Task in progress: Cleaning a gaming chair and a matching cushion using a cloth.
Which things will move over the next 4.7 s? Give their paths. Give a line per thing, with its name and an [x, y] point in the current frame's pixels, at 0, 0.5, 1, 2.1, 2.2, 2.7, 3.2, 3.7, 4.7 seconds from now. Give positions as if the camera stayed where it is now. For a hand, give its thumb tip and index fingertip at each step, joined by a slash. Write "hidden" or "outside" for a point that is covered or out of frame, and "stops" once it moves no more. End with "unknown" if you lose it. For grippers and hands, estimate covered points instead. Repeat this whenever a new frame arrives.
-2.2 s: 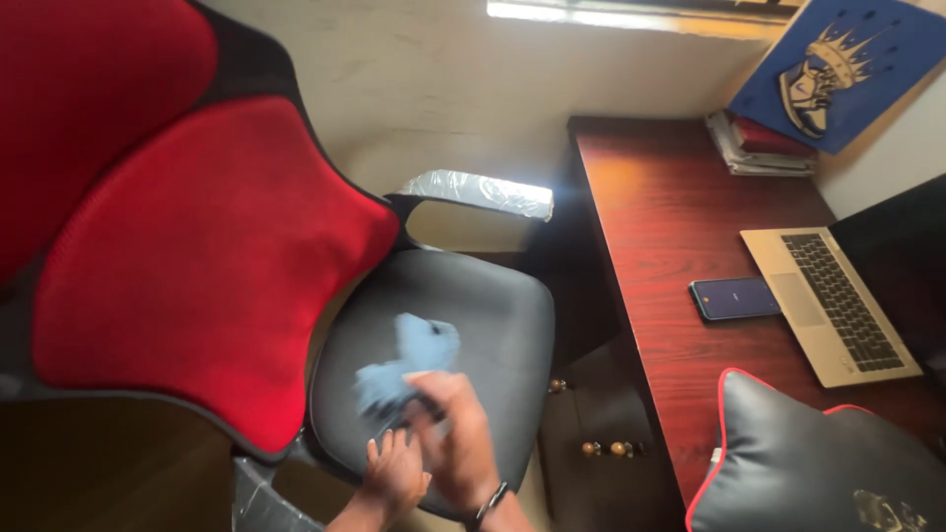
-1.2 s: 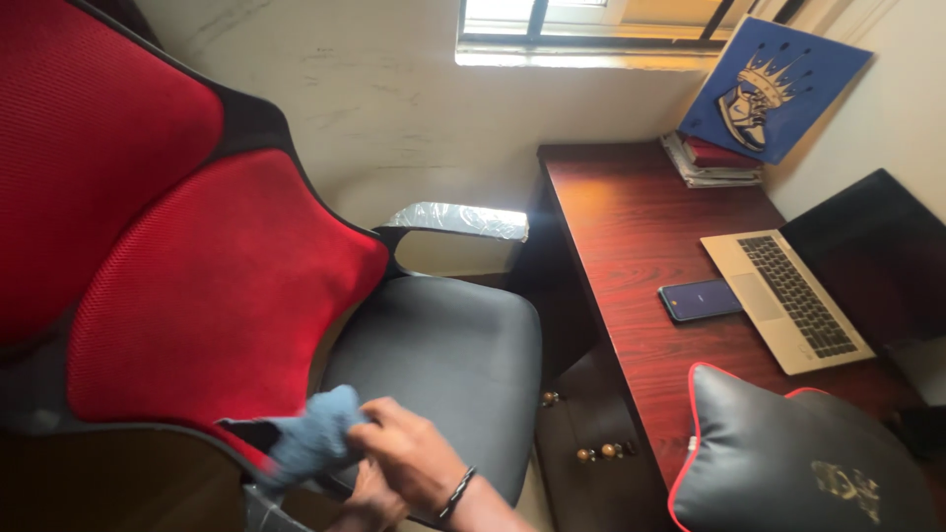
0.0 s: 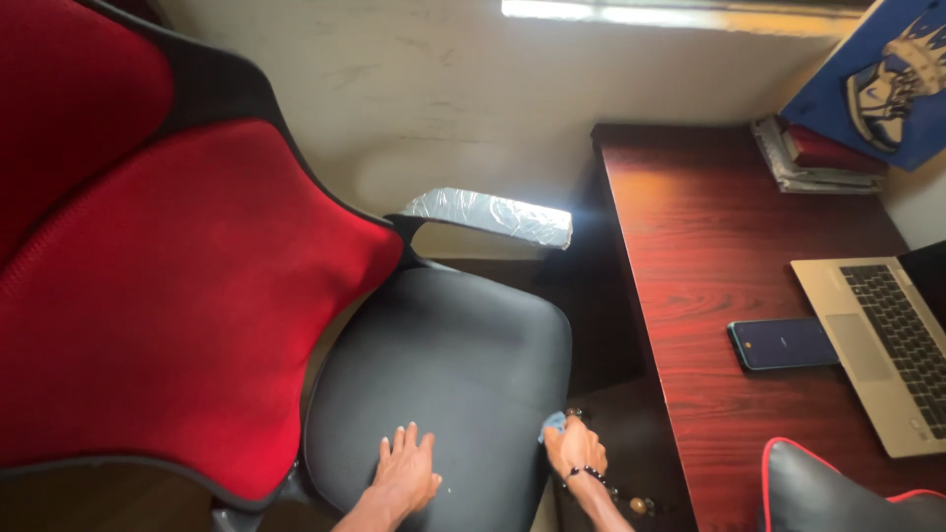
blue cleaning cloth: [553, 426] [514, 315] [461, 337] [329, 368] [315, 382] [589, 322] [501, 351] [501, 380] [502, 445]
left hand: [437, 479]/[427, 437] [445, 478]/[435, 436] [436, 481]/[424, 438] [395, 440]/[393, 407] [393, 445]/[389, 409] [384, 412]/[376, 370] [373, 415]/[378, 359] [397, 427]/[413, 377] [432, 487]/[437, 442]
right hand: [550, 427]/[557, 427] [526, 356]/[523, 354] [472, 386]/[467, 364] [337, 400]/[331, 381] [336, 397]/[328, 384] [533, 312]/[545, 312] [525, 359]/[528, 358] [394, 470]/[390, 458] [515, 473]/[519, 464]

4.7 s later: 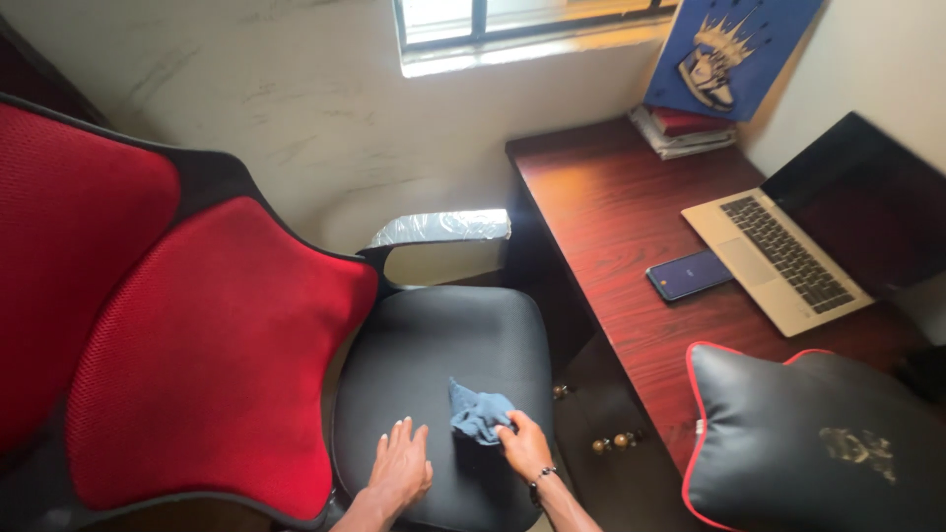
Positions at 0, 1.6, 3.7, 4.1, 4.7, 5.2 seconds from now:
blue cleaning cloth: [479, 412] [507, 407] [552, 443] [541, 397] [535, 313] [455, 306]
red and black gaming chair: [288, 369] [288, 369] [309, 370] [302, 373] [278, 391] [273, 364]
left hand: [426, 464]/[420, 426] [440, 511]/[439, 472] unknown
right hand: [495, 431]/[497, 423] [509, 459]/[502, 416] [522, 486]/[548, 455] [544, 431]/[541, 395] [543, 347]/[526, 322] [483, 363]/[456, 353]

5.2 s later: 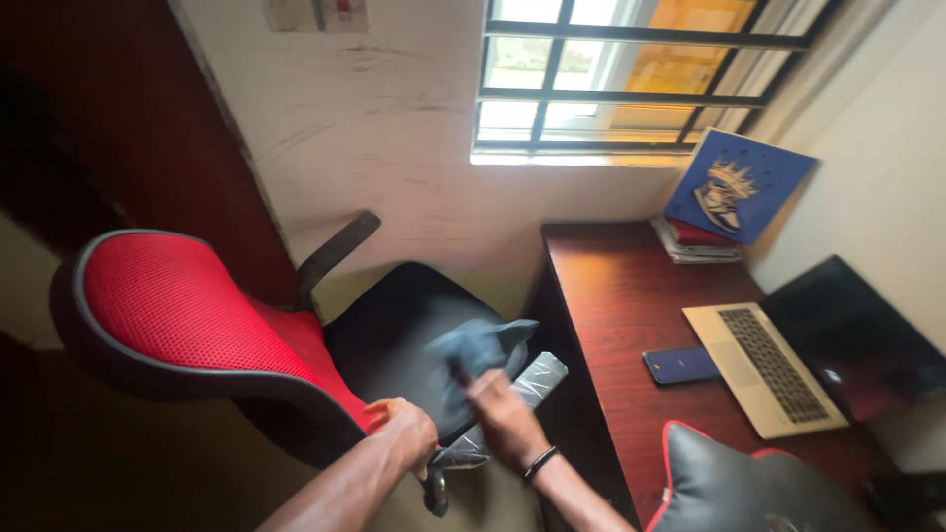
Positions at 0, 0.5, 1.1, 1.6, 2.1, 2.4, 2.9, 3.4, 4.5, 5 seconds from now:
blue cleaning cloth: [476, 352] [550, 383] [338, 417] [380, 459] [528, 349] [562, 312] [577, 289] [547, 257] [473, 234] [504, 315]
red and black gaming chair: [310, 369] [310, 366] [276, 426] [308, 449] [436, 412] [469, 402] [468, 401] [465, 378] [416, 393] [434, 420]
left hand: [418, 475]/[404, 442] [338, 444]/[341, 414] [249, 422]/[276, 394] [291, 464]/[301, 429] [518, 396]/[485, 375] [561, 350]/[525, 342] [619, 317]/[561, 300] [598, 271]/[565, 275] [544, 262]/[541, 252] [516, 250]/[508, 239]
right hand: [487, 406]/[467, 390] [551, 413]/[549, 385] [300, 481]/[333, 425] [376, 507]/[368, 462] [535, 403]/[530, 358] [560, 370]/[559, 331] [588, 338]/[580, 316] [571, 305]/[558, 287] [462, 261]/[461, 242] [473, 351]/[459, 302]

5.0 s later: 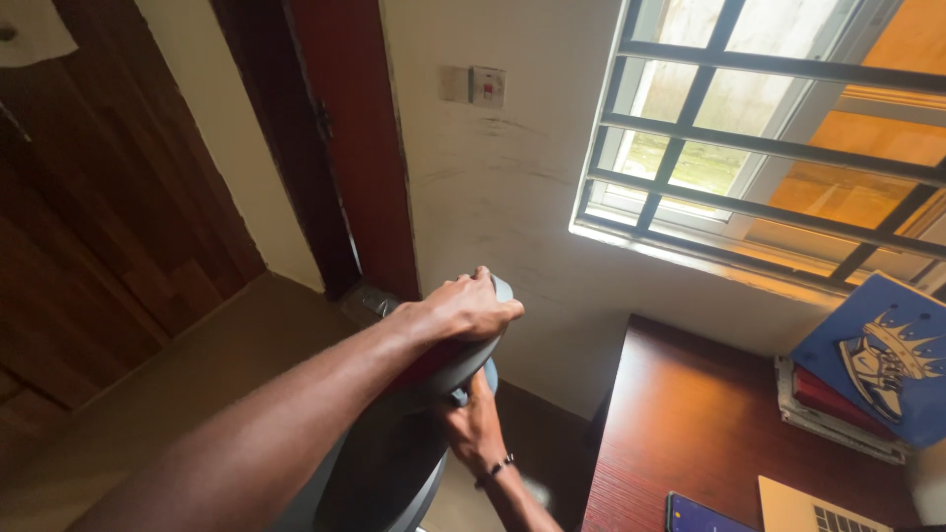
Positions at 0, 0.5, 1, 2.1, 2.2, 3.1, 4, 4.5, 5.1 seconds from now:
blue cleaning cloth: [486, 378] [530, 300] [487, 318] [465, 293] [471, 299] [440, 385] outside outside [164, 441]
red and black gaming chair: [399, 443] [396, 463] [380, 463] [354, 492] [327, 510] outside outside outside [102, 459]
left hand: [504, 320]/[512, 309] [521, 305]/[501, 279] [480, 301]/[479, 289] [421, 363]/[436, 355] [414, 384]/[429, 358] outside/[360, 468] outside outside [56, 483]/[20, 472]
right hand: [438, 395]/[452, 348] [534, 319]/[534, 297] [471, 327]/[477, 313] [447, 301]/[466, 298] [451, 305]/[471, 299] [437, 386]/[436, 383] outside outside [148, 419]/[171, 412]

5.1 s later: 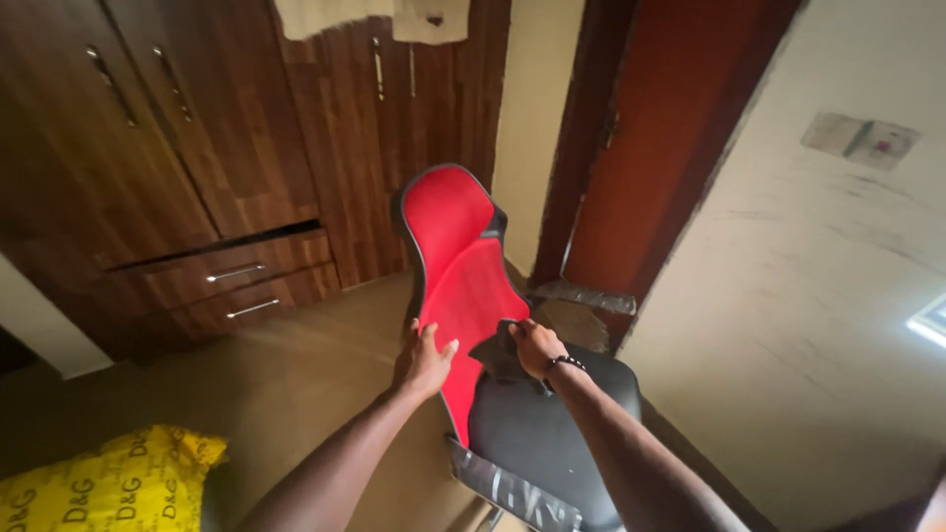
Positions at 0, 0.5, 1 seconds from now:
blue cleaning cloth: [510, 347] [592, 449] [600, 413]
red and black gaming chair: [476, 340] [502, 341] [505, 333]
left hand: [454, 342]/[431, 324] [525, 471]/[480, 453] [499, 482]/[454, 456]
right hand: [511, 327]/[515, 329] [581, 398]/[588, 409] [615, 374]/[621, 384]

